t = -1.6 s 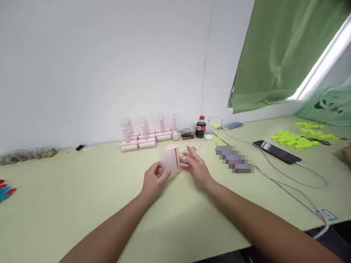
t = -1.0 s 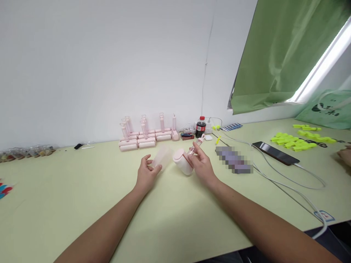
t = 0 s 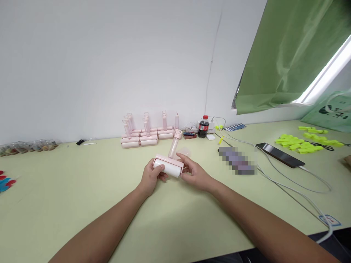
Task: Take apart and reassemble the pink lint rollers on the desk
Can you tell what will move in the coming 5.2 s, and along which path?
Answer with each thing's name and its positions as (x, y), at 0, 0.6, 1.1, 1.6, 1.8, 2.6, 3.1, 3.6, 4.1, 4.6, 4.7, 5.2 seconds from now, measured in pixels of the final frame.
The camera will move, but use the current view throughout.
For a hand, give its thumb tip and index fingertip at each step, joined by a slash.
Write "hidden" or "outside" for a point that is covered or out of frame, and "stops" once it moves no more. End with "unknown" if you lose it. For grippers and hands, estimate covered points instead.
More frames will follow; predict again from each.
pink lint roller frame: (169, 161) (170, 163) (169, 163) (170, 166) (171, 166) (173, 163) (177, 167) (189, 154) (191, 148) (184, 153) (186, 153) (185, 157)
white adhesive roll: (168, 169) (170, 171) (168, 171) (169, 174) (170, 174) (174, 172) (163, 166) (163, 163) (167, 165) (170, 164) (171, 165) (174, 168)
translucent pink roller handle: (174, 148) (175, 149) (174, 150) (176, 152) (178, 152) (180, 149) (183, 150) (193, 146) (198, 142) (189, 148) (190, 148) hidden
pink handle cap with hanging loop: (178, 134) (178, 135) (179, 136) (183, 138) (184, 139) (185, 136) (185, 136) (196, 137) (203, 135) (192, 142) hidden hidden
left hand: (165, 165)/(163, 163) (166, 162)/(165, 165) (165, 162)/(163, 165) (165, 163)/(164, 166) (166, 163)/(165, 166) (172, 163)/(166, 165) (163, 160)/(158, 166) (158, 159)/(156, 158) (163, 162)/(155, 162) (169, 166)/(158, 164) (171, 169)/(159, 165) (171, 173)/(161, 170)
right hand: (180, 175)/(176, 154) (183, 177)/(173, 163) (177, 181)/(171, 164) (180, 184)/(170, 167) (181, 184)/(171, 167) (188, 177)/(181, 170) (188, 173)/(182, 169) (189, 162)/(186, 161) (190, 153)/(188, 153) (185, 158)/(187, 161) (185, 157)/(189, 161) (183, 160)/(182, 162)

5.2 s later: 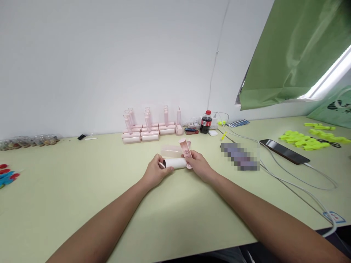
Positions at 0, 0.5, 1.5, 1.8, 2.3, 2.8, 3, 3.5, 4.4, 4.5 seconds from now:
pink lint roller frame: (186, 153) (192, 148) (200, 144) (200, 145) (200, 144) (198, 145) (197, 146) (194, 147) (198, 140) (196, 142)
white adhesive roll: (175, 163) (175, 162) (175, 161) (175, 162) (175, 161) (175, 162) (174, 161) (170, 157) (187, 145) (187, 145)
round pink end cap: hidden hidden hidden hidden hidden hidden (187, 161) (181, 168) stops
left hand: (172, 169)/(162, 165) (172, 165)/(169, 167) (170, 164)/(166, 167) (170, 164)/(166, 167) (170, 164)/(166, 167) (170, 164)/(164, 168) (170, 162)/(165, 167) (164, 155)/(161, 160) (165, 156)/(166, 150) (168, 153)/(168, 146)
right hand: (184, 155)/(184, 158) (189, 152)/(187, 154) (193, 151)/(193, 149) (193, 151)/(193, 149) (193, 151)/(193, 149) (191, 153)/(190, 150) (192, 153)/(190, 150) (189, 153)/(187, 152) (197, 143)/(201, 152) (197, 144)/(201, 152)

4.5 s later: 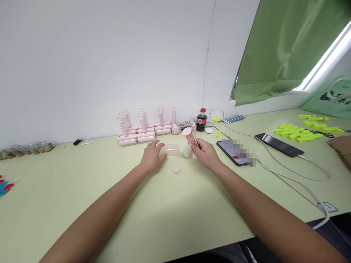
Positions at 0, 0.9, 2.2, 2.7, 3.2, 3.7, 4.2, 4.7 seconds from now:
pink handle cap with hanging loop: hidden hidden hidden hidden (198, 124) (202, 120) (202, 122) (204, 128)
round pink end cap: (176, 169) (175, 167) hidden hidden hidden (173, 157) stops
left hand: (165, 154)/(164, 146) (189, 184)/(179, 168) (184, 171)/(180, 161) (182, 170)/(178, 163) (175, 157)/(172, 149) (162, 156)/(164, 149) (176, 169)/(174, 160) (161, 161)/(160, 158)
right hand: (191, 142)/(196, 150) (190, 139)/(188, 141) (185, 147)/(183, 145) (190, 143)/(188, 143) (190, 142)/(189, 147) (189, 147)/(187, 145) (188, 148)/(188, 148) (189, 143)/(188, 146)

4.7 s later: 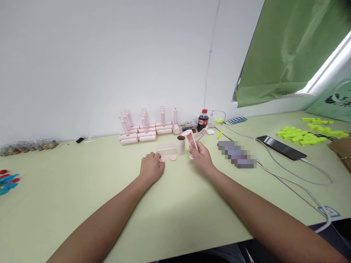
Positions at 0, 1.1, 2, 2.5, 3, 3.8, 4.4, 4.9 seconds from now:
pink lint roller frame: (191, 142) (170, 158) (176, 170) (175, 168) (176, 170) (171, 171) (162, 157) (168, 150)
translucent pink roller handle: (200, 136) (179, 150) hidden hidden hidden (180, 168) (174, 174) (189, 168)
pink handle cap with hanging loop: (206, 129) (186, 146) hidden hidden hidden hidden hidden (195, 169)
left hand: (162, 161)/(160, 158) (173, 163)/(173, 163) (178, 167)/(175, 174) (178, 166)/(173, 173) (178, 167)/(177, 171) (175, 163)/(172, 159) (166, 157)/(162, 152) (161, 151)/(159, 152)
right hand: (190, 144)/(189, 147) (174, 170)/(170, 169) (181, 170)/(177, 172) (182, 170)/(178, 172) (183, 170)/(180, 173) (185, 170)/(179, 168) (176, 175)/(173, 169) (158, 176)/(160, 161)

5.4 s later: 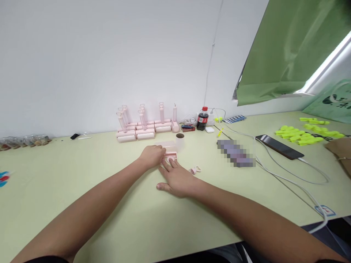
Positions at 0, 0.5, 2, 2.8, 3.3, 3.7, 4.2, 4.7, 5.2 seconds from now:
translucent pink roller handle: hidden hidden (173, 170) (157, 159) (157, 160) (160, 161) (161, 161) (162, 162) (172, 155)
pink handle cap with hanging loop: (195, 170) (195, 170) (183, 169) (177, 168) (172, 136) (169, 138) stops
left hand: (162, 157)/(161, 157) (162, 155)/(162, 157) (171, 171)/(168, 171) (147, 150)/(152, 162) (149, 150)/(151, 162) (152, 151)/(153, 161) (153, 151)/(154, 162) (155, 152)/(155, 162) (170, 167)/(170, 158)
right hand: (155, 188)/(158, 166) (158, 183)/(158, 162) (182, 172)/(180, 171) (180, 168)/(183, 175) (172, 137)/(175, 138) (170, 141)/(171, 141) (180, 143)/(175, 133) (174, 136)/(174, 130) (175, 156)/(176, 156)

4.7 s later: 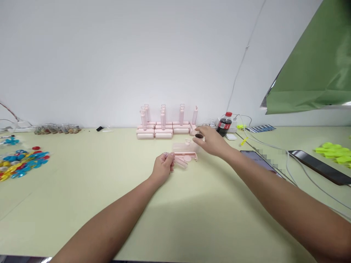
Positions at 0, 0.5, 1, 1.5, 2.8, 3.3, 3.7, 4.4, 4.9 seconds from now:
translucent pink roller handle: (180, 163) (191, 158) (202, 148) (201, 148) hidden (204, 148) stops
pink lint roller: (194, 127) (194, 127) (194, 127) (194, 127) (192, 150) (182, 168) (183, 165) (164, 154) (140, 142)
translucent pink roller cover: hidden hidden hidden hidden (201, 159) (189, 178) (190, 174) (192, 169) (161, 139)
left hand: (175, 152)/(173, 162) (190, 170)/(189, 161) (188, 169)/(189, 167) (190, 125)/(191, 123) (184, 113)/(182, 109) (181, 162)/(176, 157) (179, 160)/(176, 162) (159, 148)/(159, 153) (132, 139)/(133, 143)
right hand: (195, 139)/(194, 133) (194, 160)/(194, 159) (199, 155)/(201, 154) (199, 155)/(203, 145) (203, 159)/(200, 145) (191, 176)/(191, 165) (191, 172)/(193, 163) (193, 178)/(190, 161) (160, 145)/(160, 133)

